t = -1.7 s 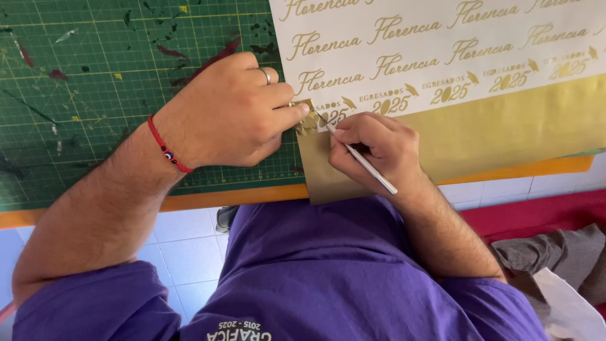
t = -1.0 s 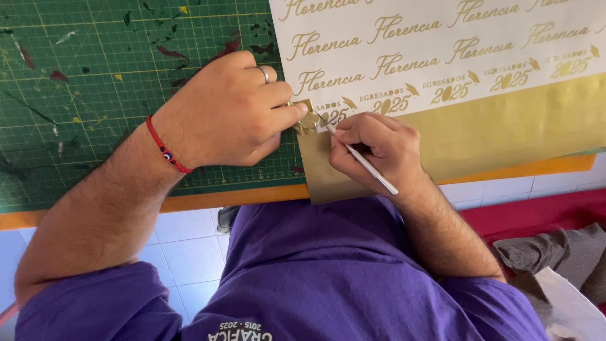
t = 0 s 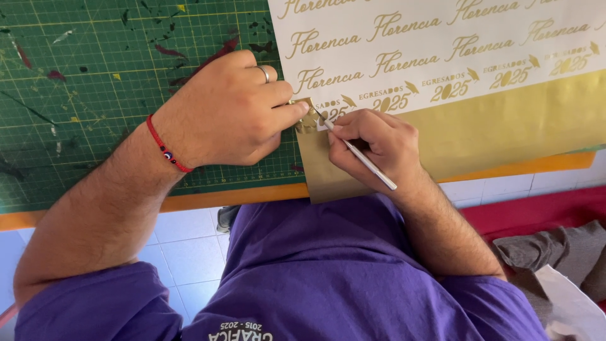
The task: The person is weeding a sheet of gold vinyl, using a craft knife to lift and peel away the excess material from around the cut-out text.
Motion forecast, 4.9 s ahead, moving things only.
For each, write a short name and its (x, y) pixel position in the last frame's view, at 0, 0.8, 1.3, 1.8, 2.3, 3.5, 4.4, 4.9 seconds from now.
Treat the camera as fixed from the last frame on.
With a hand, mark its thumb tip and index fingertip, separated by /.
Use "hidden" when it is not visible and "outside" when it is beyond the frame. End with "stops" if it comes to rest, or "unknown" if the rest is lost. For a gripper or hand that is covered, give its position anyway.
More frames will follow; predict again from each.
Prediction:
silver craft knife: (357, 152) (368, 153) (336, 154) stops
left hand: (281, 122)/(284, 111) (283, 120)/(288, 113) (284, 109)/(279, 120) (289, 112)/(283, 119) (287, 111)/(277, 121) (274, 125)/(280, 114) (259, 115)/(287, 111) (260, 117)/(283, 111)
right hand: (334, 132)/(344, 137) (350, 139)/(356, 129) (327, 145)/(342, 159) (325, 145)/(342, 162) (328, 145)/(345, 164) (325, 145)/(343, 166) (328, 147)/(347, 166) (327, 145)/(341, 159)

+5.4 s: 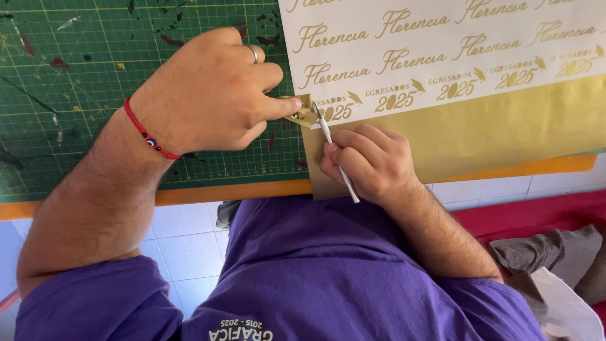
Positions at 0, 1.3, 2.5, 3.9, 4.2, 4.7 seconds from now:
silver craft knife: (334, 152) (352, 158) (348, 151) stops
right hand: (331, 140)/(348, 160) (348, 146)/(362, 158) (344, 137)/(353, 151) (340, 139)/(351, 151) (340, 140)/(350, 151) (347, 136)/(353, 150)

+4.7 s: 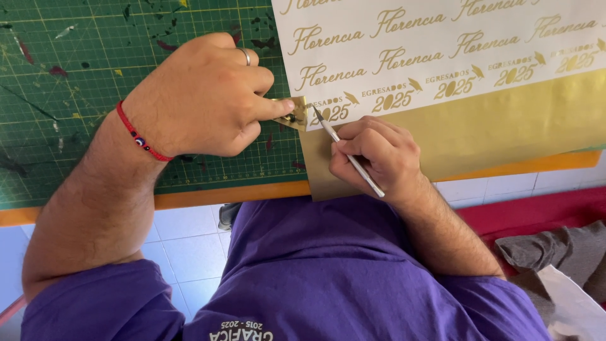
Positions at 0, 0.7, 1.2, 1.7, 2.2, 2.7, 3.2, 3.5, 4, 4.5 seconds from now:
silver craft knife: (347, 152) (349, 152) (346, 152) (346, 152) (337, 155) (336, 154) (335, 154) (341, 155) (340, 155) (344, 143)
left hand: (254, 113)/(290, 109) (255, 110)/(291, 107) (261, 116)/(291, 105) (264, 119)/(293, 105) (261, 114)/(277, 111) (260, 118)/(269, 113) (259, 118)/(251, 122) (261, 119)/(266, 117) (262, 119)/(274, 115) (262, 121)/(273, 115)
right hand: (343, 138)/(349, 151) (342, 140)/(350, 151) (341, 138)/(348, 150) (342, 138)/(348, 150) (332, 141)/(345, 156) (331, 142)/(345, 156) (331, 142)/(347, 158) (340, 140)/(346, 154) (342, 140)/(348, 155) (322, 155)/(328, 139)

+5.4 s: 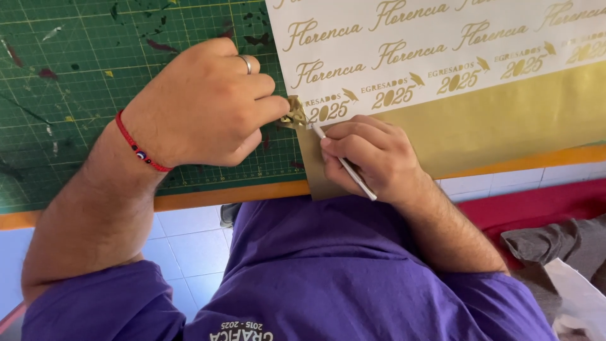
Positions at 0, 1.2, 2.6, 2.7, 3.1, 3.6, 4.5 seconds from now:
left hand: (255, 116)/(259, 113) (261, 121)/(292, 105) (284, 115)/(291, 102) (285, 114)/(288, 104) (286, 109)/(272, 115) (286, 110)/(285, 106) (286, 111)/(280, 109)
right hand: (325, 145)/(332, 149) (327, 143)/(334, 151) (338, 139)/(339, 145) stops

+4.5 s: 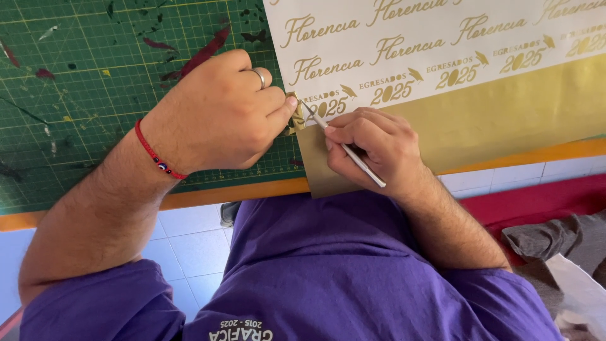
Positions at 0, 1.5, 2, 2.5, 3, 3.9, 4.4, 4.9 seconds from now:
silver craft knife: (342, 144) (335, 153) (329, 151) (327, 151) (327, 151) (340, 180) (375, 173) (376, 172)
crumpled gold vinyl scrap: (295, 117) (298, 117) (297, 117) (289, 119) (277, 121) hidden hidden (79, 4)
left hand: (284, 108)/(279, 106) (288, 105)/(281, 105) (286, 107)/(273, 111) (269, 116)/(255, 120) (250, 125)/(233, 129) unknown
right hand: (334, 133)/(334, 137) (328, 143)/(333, 147) (323, 143)/(334, 155) (323, 143)/(340, 162) (323, 143)/(339, 160) (331, 179)/(339, 180) (364, 162)/(379, 171) (364, 162)/(379, 172)

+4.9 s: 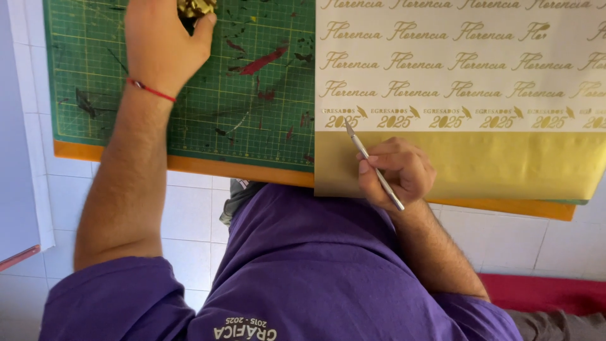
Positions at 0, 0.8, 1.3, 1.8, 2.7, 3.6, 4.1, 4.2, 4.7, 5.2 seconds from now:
silver craft knife: (373, 166) (369, 168) (385, 170) (381, 153) (365, 141) (364, 143) (371, 116) (354, 93) (304, 43) (410, 70)
crumpled gold vinyl scrap: (196, 8) (278, 130) (284, 134) (312, 146) (326, 122) (325, 132) (320, 121) (305, 97) (256, 37) (254, 56)
left hand: (212, 14)/outside (273, 167)/(279, 109) (279, 165)/(286, 128) (316, 165)/(315, 140) (326, 180)/(314, 147) (305, 159)/(313, 137) (274, 152)/(289, 131) (262, 152)/(272, 126) (287, 144)/(278, 122) (329, 133)/(326, 104)
right hand: (366, 156)/(376, 165) (362, 162)/(372, 168) (379, 206)/(374, 171) (344, 166)/(379, 159) (336, 145)/(364, 145) (335, 147)/(362, 149) (327, 121)/(363, 119) (315, 89)/(340, 91) (276, 46)/(273, 27) (400, 77)/(395, 62)

